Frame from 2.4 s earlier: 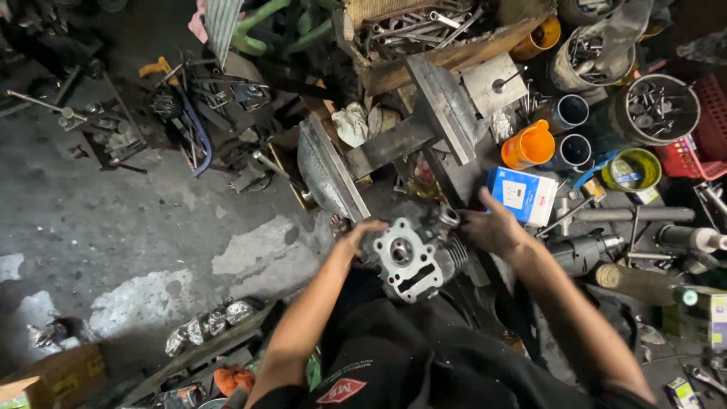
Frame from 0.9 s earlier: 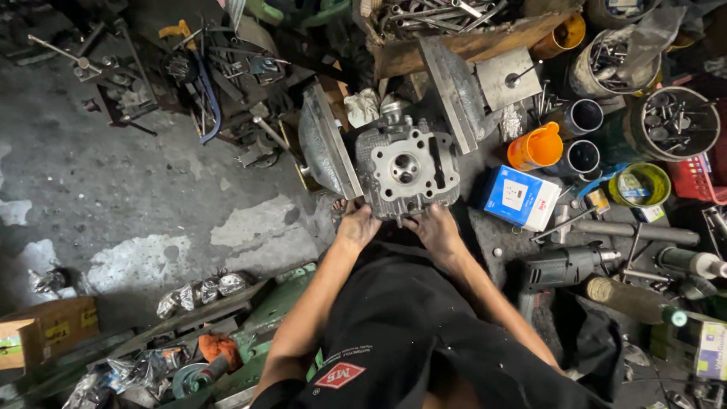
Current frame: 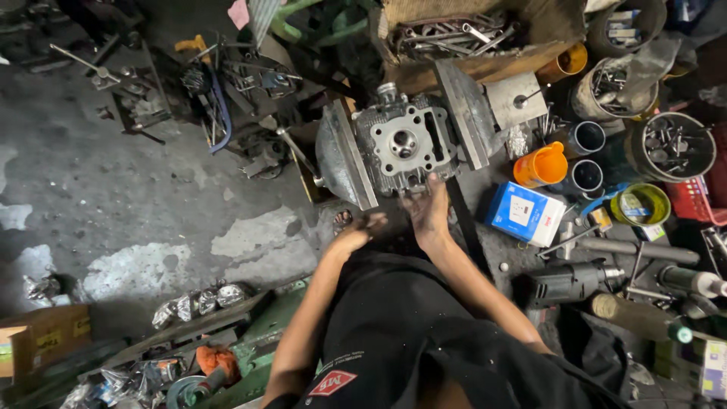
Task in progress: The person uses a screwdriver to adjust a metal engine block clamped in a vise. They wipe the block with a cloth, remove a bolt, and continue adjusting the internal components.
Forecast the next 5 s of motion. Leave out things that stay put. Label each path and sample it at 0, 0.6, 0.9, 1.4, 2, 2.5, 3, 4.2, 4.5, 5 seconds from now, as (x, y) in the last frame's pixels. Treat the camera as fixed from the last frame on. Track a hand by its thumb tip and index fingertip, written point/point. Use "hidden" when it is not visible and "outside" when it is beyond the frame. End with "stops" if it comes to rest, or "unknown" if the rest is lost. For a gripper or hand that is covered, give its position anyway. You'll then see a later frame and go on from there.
metal engine cylinder head: (406, 144) (401, 141) (404, 139) (404, 136) (403, 133) (405, 134) (396, 147) (402, 151) (408, 146) (434, 145)
steel vise handle: (298, 153) (299, 167) (329, 207) (319, 177) (303, 127) hidden hidden hidden hidden (405, 205)
left hand: (376, 216)/(380, 212) (293, 125)/(299, 156) (360, 247)/(347, 257) (366, 183)/(368, 181) (337, 163)/(344, 165) (370, 202)/(365, 190) (297, 130)/(316, 125) (386, 254)/(374, 250) (388, 242)/(373, 244) (361, 236)/(347, 242)
right hand: (432, 175)/(420, 169) (423, 172)/(419, 175) (424, 175)/(420, 172) (426, 170)/(415, 163) (420, 166)/(413, 163) (422, 170)/(414, 167) (418, 184)/(412, 177) (417, 192)/(426, 179) (420, 190)/(432, 186) (408, 214)/(404, 208)

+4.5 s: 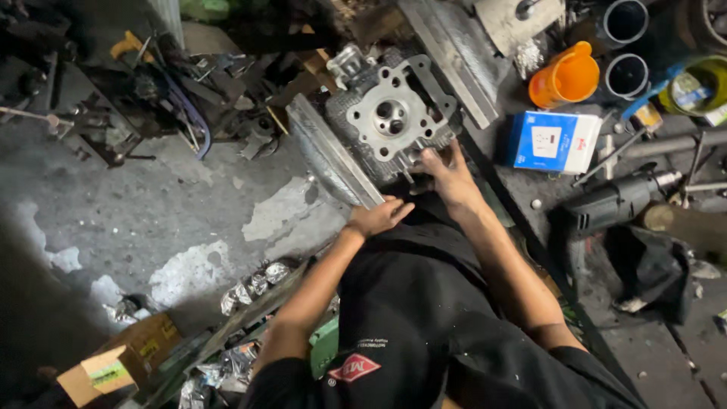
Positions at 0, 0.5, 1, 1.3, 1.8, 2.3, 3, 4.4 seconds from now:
metal engine cylinder head: (392, 116) (602, 74) stops
steel vise handle: hidden (398, 198) (435, 212) (442, 220) (476, 204) (489, 186) stops
left hand: (409, 208)/(394, 211) (379, 206)/(367, 215) (401, 215)/(400, 219) (406, 218)/(398, 225) (403, 195)/(393, 205) (404, 211)/(404, 222) (536, 200)/(515, 198) (686, 243)/(698, 227)
right hand: (425, 153)/(441, 134) (419, 181)/(413, 173) (430, 188)/(427, 182) (437, 208)/(430, 197) (469, 234)/(461, 227) (649, 302)/(644, 294) (716, 190)/(717, 181) outside

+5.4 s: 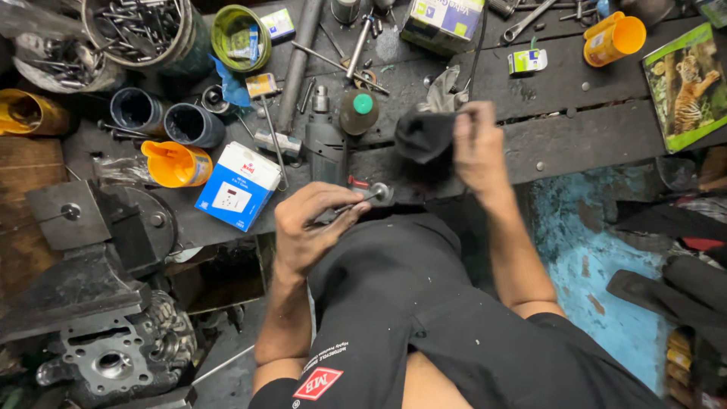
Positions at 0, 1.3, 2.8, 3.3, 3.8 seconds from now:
steel engine valve: (369, 197) (375, 193) (368, 217) (360, 197) (368, 206)
dark grey cloth rag: (427, 134) (374, 179) (369, 184) (363, 181) (360, 180)
left hand: (363, 205)/(354, 193) (377, 201)/(372, 209) (374, 230)/(369, 242) (366, 227)/(378, 229) (372, 225)/(370, 231)
right hand: (460, 115)/(465, 109) (379, 207)/(375, 203) (377, 216)/(374, 206) (377, 221)/(377, 209) (397, 208)/(384, 191)

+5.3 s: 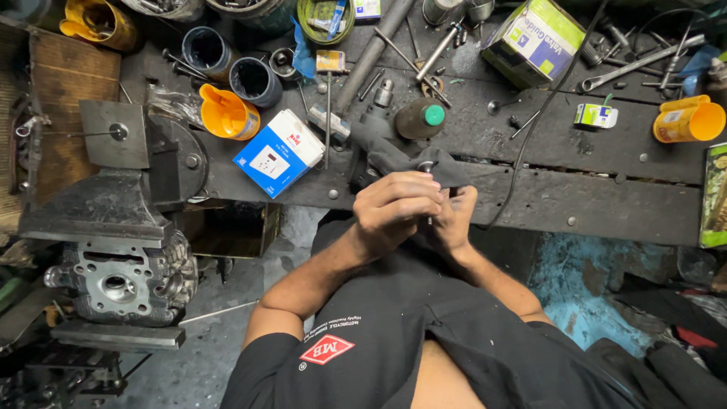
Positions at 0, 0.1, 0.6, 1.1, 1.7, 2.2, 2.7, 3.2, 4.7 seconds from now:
steel engine valve: (428, 182) (427, 180) (440, 194) (413, 200) (379, 208) (314, 213) (310, 250) (288, 261) (243, 284)
dark grey cloth rag: (426, 165) (426, 165) (436, 197) (415, 197) (435, 187) (431, 191) stops
left hand: (427, 201)/(432, 202) (430, 202)/(436, 205) (424, 226)/(434, 236) (402, 240)/(423, 222) (349, 223)/(346, 196) (304, 216)/(310, 196) (308, 260)/(323, 261) (292, 271)/(304, 267) (246, 274)/(236, 287)
right hand: (436, 190)/(442, 194) (437, 189)/(445, 193) (445, 210)/(425, 188) (435, 237)/(426, 230) (487, 197)/(490, 183) (395, 199)/(383, 173) (274, 106)/(253, 95) (282, 96)/(270, 88) (336, 228)/(274, 202)

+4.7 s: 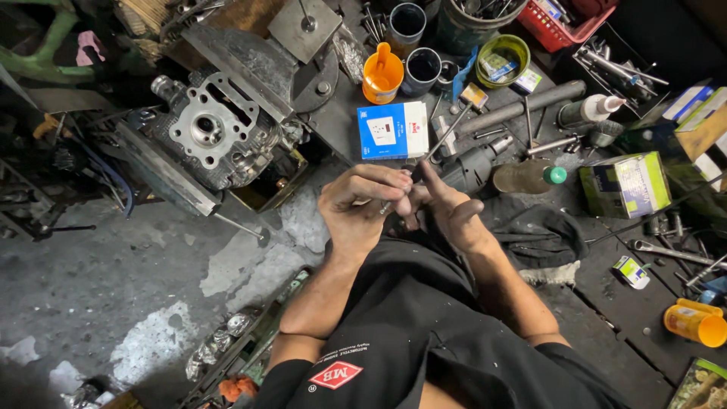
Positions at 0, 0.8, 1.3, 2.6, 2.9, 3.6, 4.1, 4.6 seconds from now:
steel engine valve: (398, 195) (398, 183) (411, 194) (306, 258) (258, 268) (116, 269) (132, 261) (137, 211)
left hand: (404, 190)/(393, 193) (407, 193)/(384, 193) (425, 198)/(396, 194) (326, 253)/(307, 259) (276, 256)/(259, 270) (150, 261)/(142, 276) (161, 262)/(169, 252) (187, 248)/(183, 237)
right hand: (481, 210)/(426, 159) (424, 217)/(420, 163) (499, 184)/(445, 143) (392, 227)/(379, 186) (338, 206)/(313, 171) (259, 205)/(254, 190) (245, 176)/(234, 187) (234, 175)/(233, 164)

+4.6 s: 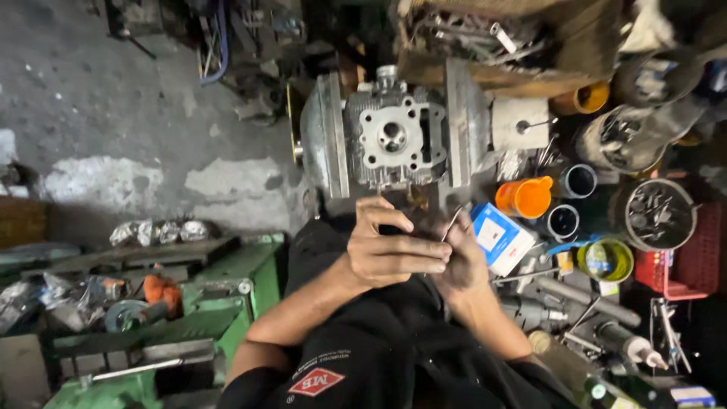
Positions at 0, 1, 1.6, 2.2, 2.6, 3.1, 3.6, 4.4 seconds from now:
steel engine valve: (451, 227) (409, 137) (408, 139) (417, 124) (421, 142) hidden hidden hidden
thin metal rod tool: (529, 291) (529, 291) (529, 291) (529, 291) (529, 291) (529, 291) (529, 291) (540, 280)
left hand: (424, 269)/(440, 266) (360, 146)/(361, 141) (365, 148)/(363, 145) (373, 136)/(372, 135) (397, 152)/(396, 138) (420, 187)/(433, 144) (428, 191)/(444, 145) (428, 191)/(442, 150)
right hand: (461, 230)/(457, 216) (421, 148)/(430, 133) (418, 146)/(425, 130) (417, 164)/(415, 132) (417, 203)/(418, 175) (428, 201)/(420, 189) (428, 197)/(411, 187) (564, 282)/(566, 292)

